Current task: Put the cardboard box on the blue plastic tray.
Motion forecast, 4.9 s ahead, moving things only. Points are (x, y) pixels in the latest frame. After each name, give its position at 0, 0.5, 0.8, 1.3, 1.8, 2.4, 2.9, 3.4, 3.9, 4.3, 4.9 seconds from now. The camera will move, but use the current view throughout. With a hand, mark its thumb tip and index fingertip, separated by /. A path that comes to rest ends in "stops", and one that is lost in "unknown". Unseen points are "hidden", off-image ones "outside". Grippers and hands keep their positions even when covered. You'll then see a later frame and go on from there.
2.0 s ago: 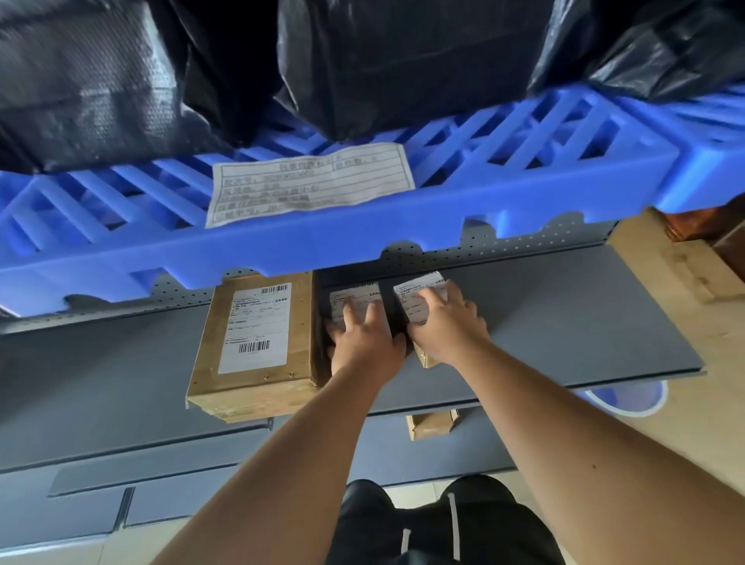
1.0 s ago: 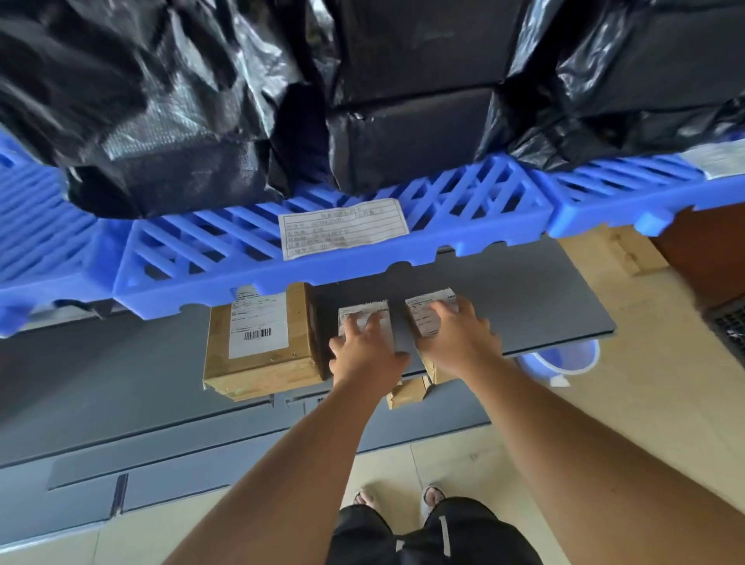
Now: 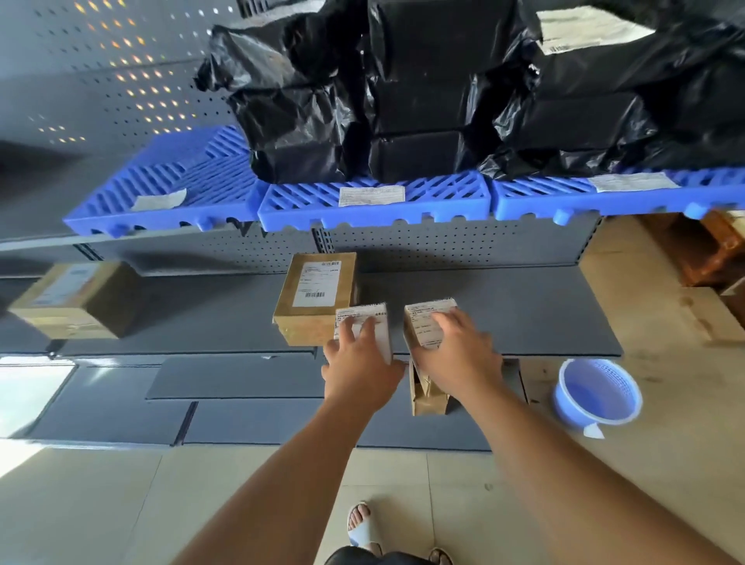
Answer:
small cardboard box with white top: (363, 335) (261, 341) (135, 346) outside outside (69, 103) (97, 115) (100, 122) (100, 122) (100, 122) hidden
small cardboard box with white top: (433, 338) (354, 340) (242, 334) (121, 231) (115, 115) (174, 109) (184, 121) (193, 122) (193, 122) (193, 122) hidden
left hand: (396, 360)/(373, 316) (304, 365)/(279, 315) (195, 368)/(165, 310) (73, 283)/(29, 218) (75, 134)/(28, 81) (114, 117)/(96, 77) (131, 117)/(123, 83) (102, 80)/(101, 68) (49, 123)/(38, 112) outside outside
right hand: (414, 344)/(432, 316) (322, 340)/(352, 303) (203, 341)/(243, 291) (69, 238)/(118, 175) (75, 114)/(111, 60) (135, 99)/(183, 86) (145, 106)/(188, 102) (106, 71)/(145, 61) (59, 112)/(95, 101) outside outside

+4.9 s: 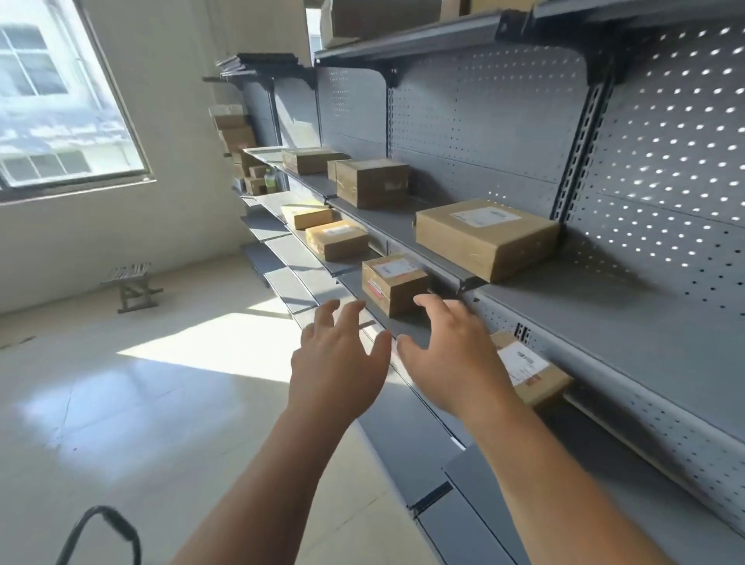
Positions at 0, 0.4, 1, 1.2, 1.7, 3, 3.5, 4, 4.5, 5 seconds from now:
left hand: (385, 327)/(361, 298) (302, 300)/(282, 280) (250, 260)/(231, 249) (228, 259)/(211, 250) (193, 232)/(182, 225) (262, 163)/(263, 158) (296, 158)/(300, 152) (330, 155)/(335, 151) (342, 157)/(351, 158) (339, 158)/(350, 160)
right hand: (402, 330)/(417, 289) (315, 296)/(326, 270) (267, 254)/(268, 241) (248, 249)/(250, 237) (216, 227)/(223, 220) (271, 162)/(281, 157) (305, 159)/(316, 156) (332, 151)/(342, 148) (345, 156)/(353, 158) (343, 158)/(352, 160)

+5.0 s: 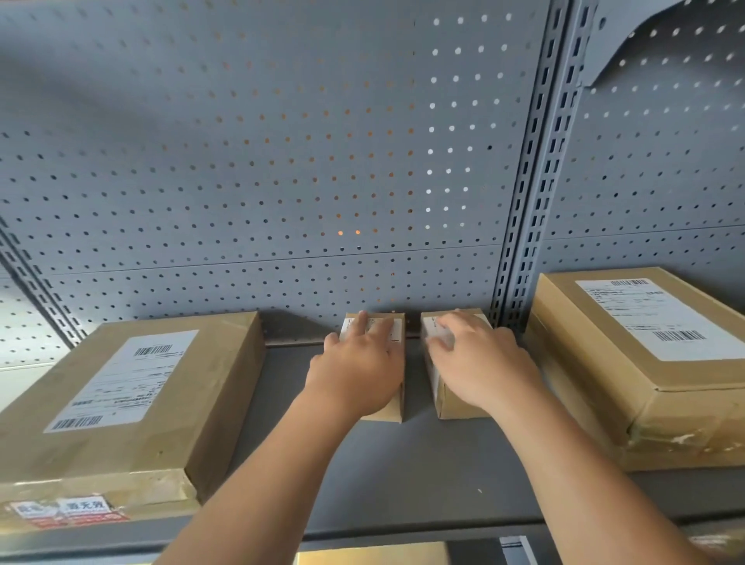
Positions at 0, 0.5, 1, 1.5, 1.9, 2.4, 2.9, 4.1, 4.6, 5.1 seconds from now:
small cardboard box with barcode label: (375, 363) (369, 373) (365, 371) (412, 380) (683, 505) outside outside hidden hidden hidden
small cardboard box with barcode label: (459, 363) (461, 378) (475, 389) (560, 435) outside hidden hidden hidden hidden hidden
left hand: (398, 340)/(389, 321) (400, 384)/(386, 322) (400, 389)/(383, 328) (457, 406)/(440, 327) outside/(723, 393) unknown
right hand: (436, 332)/(438, 320) (432, 366)/(439, 327) (448, 370)/(464, 327) (549, 424)/(564, 353) outside unknown

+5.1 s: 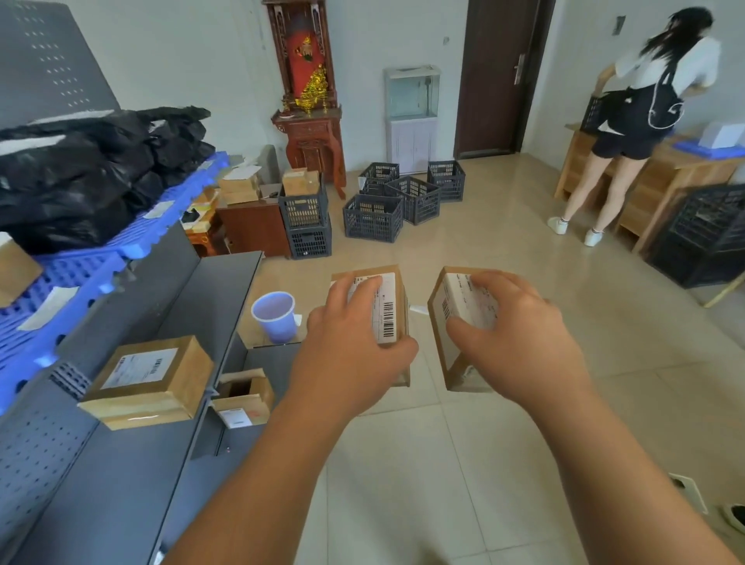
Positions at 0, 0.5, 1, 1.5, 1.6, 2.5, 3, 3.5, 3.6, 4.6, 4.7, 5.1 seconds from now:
small cardboard box with barcode label: (372, 324) (359, 234) (278, 198) (174, 202) (153, 204) outside outside outside outside outside outside outside
small cardboard box with barcode label: (470, 328) (430, 227) (338, 190) (236, 192) (213, 189) outside outside outside outside outside stops
left hand: (410, 335)/(381, 276) (391, 230)/(361, 193) (307, 193)/(274, 163) (206, 197)/(165, 168) (187, 197)/(141, 169) outside outside outside outside outside outside outside
right hand: (455, 315)/(468, 270) (419, 210)/(422, 180) (325, 177)/(325, 151) (226, 180)/(217, 157) (205, 178)/(190, 153) outside outside outside outside outside outside outside

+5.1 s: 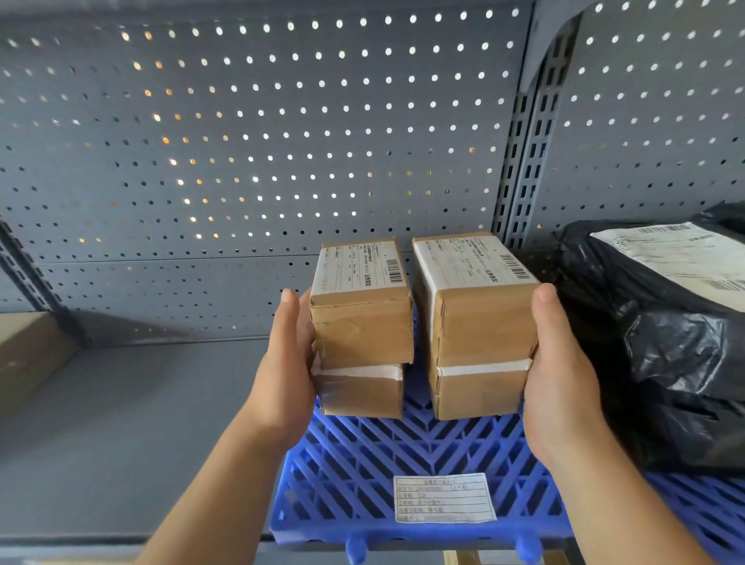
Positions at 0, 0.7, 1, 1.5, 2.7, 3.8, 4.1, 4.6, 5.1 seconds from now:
small cardboard box with white top: (362, 386) (362, 386) (376, 394) stops
left hand: (293, 295)/(349, 286) (336, 312)/(359, 299) (339, 312)/(363, 305) (344, 309)/(360, 308) (353, 409)/(327, 356) outside outside outside outside/(714, 314)
right hand: (543, 281)/(503, 274) (518, 301)/(504, 271) (517, 303)/(502, 273) (527, 310)/(503, 275) (559, 420)/(553, 340) outside outside outside outside

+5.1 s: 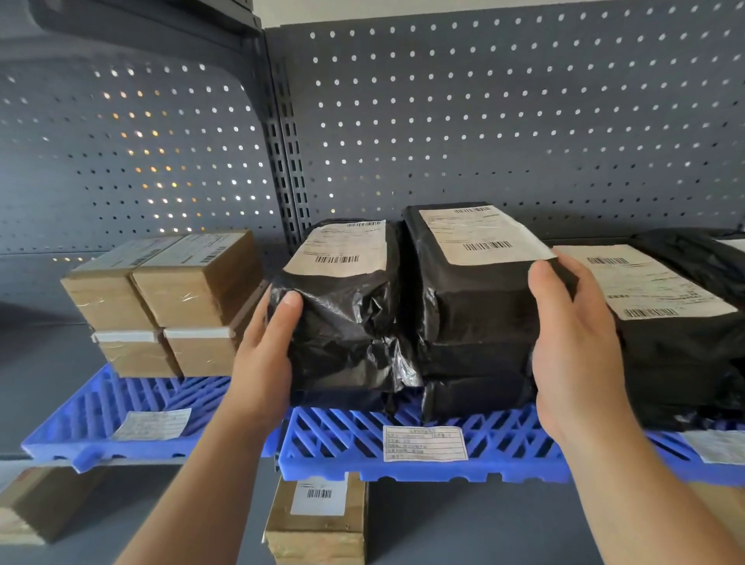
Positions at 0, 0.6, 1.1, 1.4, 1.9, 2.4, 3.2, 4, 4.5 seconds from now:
left hand: (299, 295)/(306, 282) (287, 296)/(333, 292) (316, 305)/(336, 308) (340, 334)/(337, 318) (324, 298)/(323, 316) (307, 282)/(329, 304) (318, 309)/(333, 340) (313, 397)/(268, 362) outside/(614, 554)
right hand: (543, 265)/(533, 246) (539, 282)/(499, 278) (503, 306)/(489, 274) (489, 295)/(487, 266) (443, 343)/(475, 286) (453, 342)/(471, 295) (452, 337)/(478, 290) (476, 409)/(544, 345) outside

